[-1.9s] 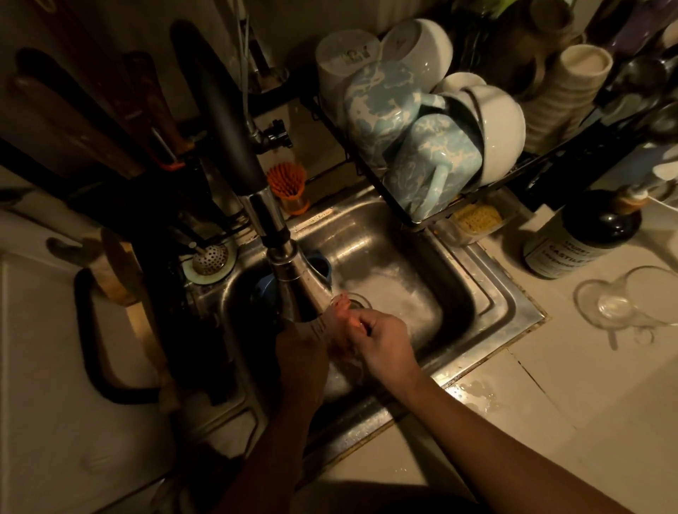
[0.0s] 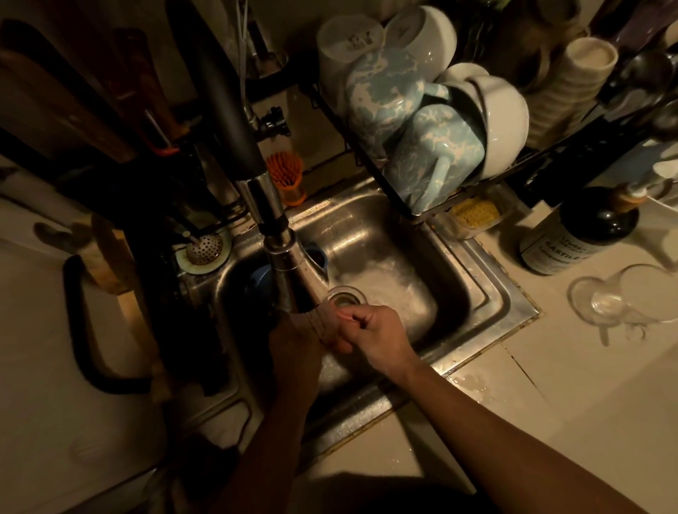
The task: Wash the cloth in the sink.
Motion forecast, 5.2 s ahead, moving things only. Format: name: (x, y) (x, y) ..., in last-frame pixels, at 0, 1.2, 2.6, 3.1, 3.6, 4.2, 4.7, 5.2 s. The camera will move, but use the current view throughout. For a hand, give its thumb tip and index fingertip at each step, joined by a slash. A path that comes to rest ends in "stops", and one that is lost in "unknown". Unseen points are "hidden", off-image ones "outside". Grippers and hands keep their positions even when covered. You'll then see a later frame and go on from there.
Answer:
orange cloth: (337, 329) (337, 364) (340, 328) (337, 328) (339, 330) (336, 336) (339, 326) (348, 326)
left hand: (330, 328)/(332, 325) (340, 333)/(334, 315) (324, 322)/(321, 318) (316, 319)/(318, 312) (321, 319)/(317, 316) (301, 317)/(304, 320) (328, 305)/(331, 297) (330, 325)/(345, 319)
right hand: (337, 321)/(336, 332) (340, 356)/(327, 342) (340, 313)/(338, 322) (342, 316)/(334, 307) (344, 321)/(331, 321) (333, 331)/(325, 340) (353, 319)/(342, 323) (344, 322)/(341, 316)

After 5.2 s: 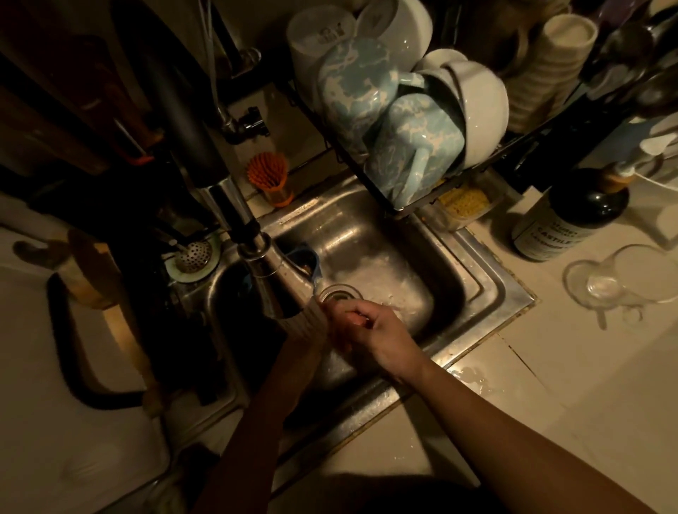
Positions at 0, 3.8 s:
left hand: (324, 326)/(338, 319) (311, 309)/(314, 318)
right hand: (336, 322)/(333, 316) (340, 304)/(337, 303)

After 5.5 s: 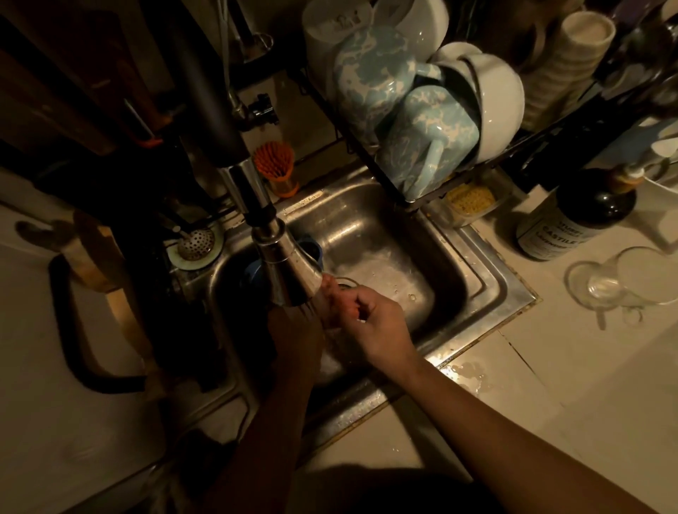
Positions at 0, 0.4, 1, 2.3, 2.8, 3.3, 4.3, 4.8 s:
orange cloth: (337, 302) (345, 303) (338, 307) (333, 313) (330, 304) (331, 306) (339, 281) (339, 282)
left hand: (317, 290)/(321, 292) (343, 299)/(316, 290) (316, 309)/(317, 304) (307, 317)/(318, 306) (316, 308)/(316, 302) (308, 297)/(316, 295) (300, 125)/(262, 95) (287, 144)/(266, 102)
right hand: (337, 308)/(335, 308) (356, 301)/(352, 296) (336, 298)/(337, 321) (327, 302)/(326, 318) (335, 294)/(325, 301) (329, 300)/(321, 302) (340, 275)/(333, 257) (332, 279)/(328, 264)

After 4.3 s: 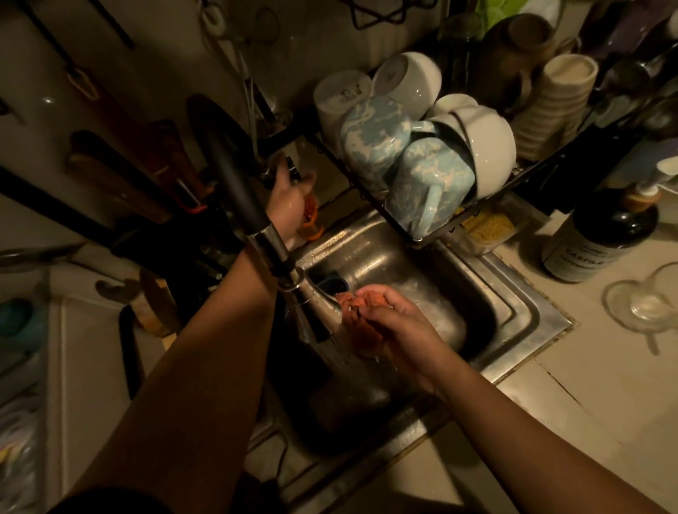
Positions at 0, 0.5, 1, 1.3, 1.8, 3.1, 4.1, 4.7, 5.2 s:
orange cloth: (361, 316) (360, 317) (363, 315) (359, 336) (353, 337) (362, 338) (365, 324) (375, 330) (371, 343)
left hand: (318, 180)/(285, 158) (309, 196)/(289, 162) (325, 263)/(331, 245) (358, 342)/(365, 335) (348, 323)/(347, 318) (351, 328)/(352, 332) (350, 327)/(358, 319) (368, 334)/(373, 306) (360, 347)/(367, 332)
right hand: (361, 311)/(354, 294) (354, 314)/(350, 301) (341, 322)/(344, 310) (357, 328)/(340, 330) (350, 323)/(348, 321) (368, 320)/(356, 333) (348, 330)/(358, 310) (379, 332)/(374, 323) (374, 341)/(372, 337)

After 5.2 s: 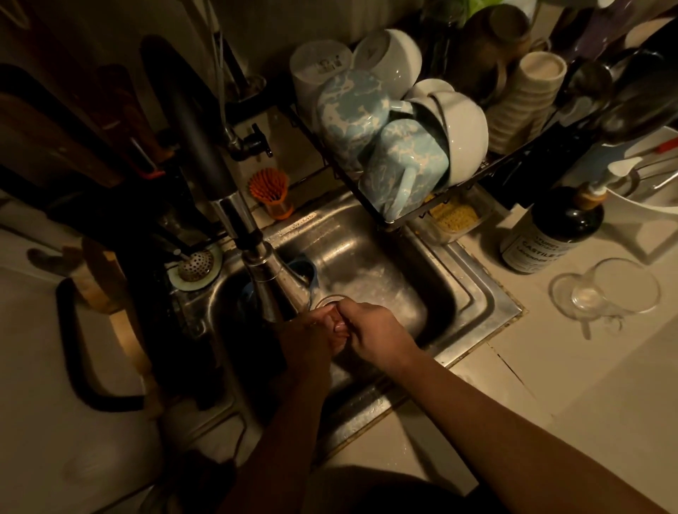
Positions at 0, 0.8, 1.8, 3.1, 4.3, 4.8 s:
orange cloth: (336, 325) (349, 322) (343, 306) (349, 316) (343, 316) (352, 318)
left hand: (325, 329)/(333, 314) (353, 337)/(360, 306) (330, 315)/(333, 322) (348, 323)/(339, 288) (328, 315)/(332, 312) (338, 311)/(342, 307)
right hand: (340, 324)/(338, 320) (354, 325)/(344, 306) (362, 295)/(344, 296) (349, 318)/(338, 306) (344, 305)/(338, 312) (358, 318)/(351, 317)

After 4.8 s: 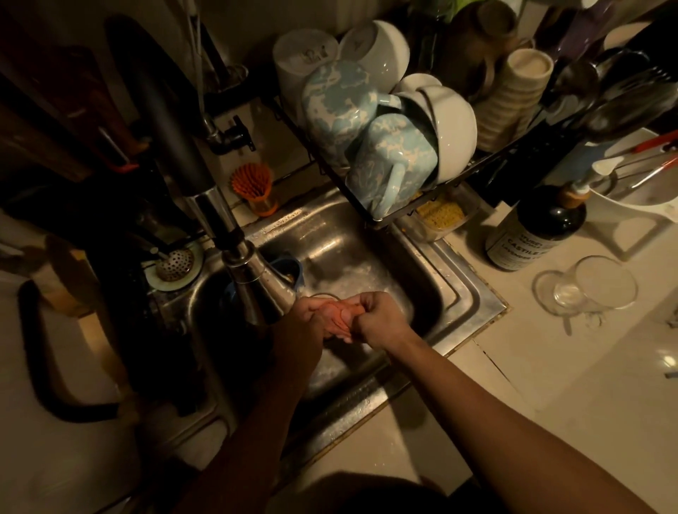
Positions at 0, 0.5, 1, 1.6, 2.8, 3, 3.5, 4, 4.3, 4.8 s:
orange cloth: (339, 317) (332, 326) (347, 298) (350, 307) (348, 307) (339, 294) (350, 316) (346, 319) (346, 322) (343, 296)
left hand: (324, 310)/(328, 307) (321, 321)/(334, 322) (330, 322)/(345, 315) (350, 313)/(354, 282) (343, 305)/(358, 301) (321, 294)/(330, 287) (359, 318)/(356, 277) (343, 297)/(354, 287) (332, 302)/(345, 290) (329, 286)/(328, 279)
right hand: (345, 317)/(338, 316) (349, 327)/(335, 319) (330, 308)/(352, 271) (348, 298)/(338, 296) (362, 306)/(349, 304) (341, 300)/(337, 281) (354, 316)/(348, 298) (348, 313)/(343, 308) (357, 313)/(354, 313) (362, 286)/(344, 285)

